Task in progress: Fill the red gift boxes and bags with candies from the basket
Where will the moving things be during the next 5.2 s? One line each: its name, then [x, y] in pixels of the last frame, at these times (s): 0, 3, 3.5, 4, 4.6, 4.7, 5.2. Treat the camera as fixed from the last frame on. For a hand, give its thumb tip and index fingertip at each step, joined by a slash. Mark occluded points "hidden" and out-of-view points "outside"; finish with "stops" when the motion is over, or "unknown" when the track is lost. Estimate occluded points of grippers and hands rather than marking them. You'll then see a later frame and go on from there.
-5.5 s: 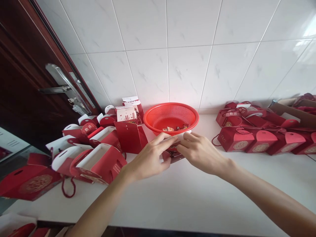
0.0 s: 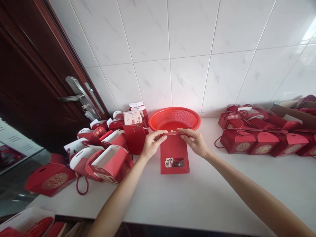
red gift bag with window: [174, 154] hidden outside hidden hidden hidden hidden
open red gift box with white interior: [112, 164] [112, 164] [112, 164] [112, 164] [118, 166] [119, 166] [179, 160]
left hand: [167, 136]/[167, 133] [192, 167]/[189, 172] [190, 169]/[190, 174] [186, 166]/[188, 167] [113, 164]/[115, 157] [118, 165]/[121, 159] [160, 158]/[169, 162]

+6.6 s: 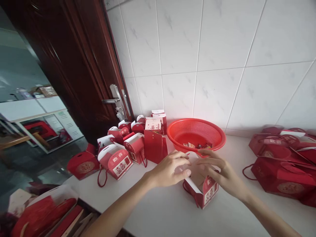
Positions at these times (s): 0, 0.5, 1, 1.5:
left hand: [190, 173]/[192, 167] [189, 184]/[190, 165] [175, 156]/[169, 164] [179, 142]/[179, 141]
right hand: [202, 163]/[197, 165] [215, 165]/[208, 159] [233, 169]/[229, 171] [220, 172]/[218, 184]

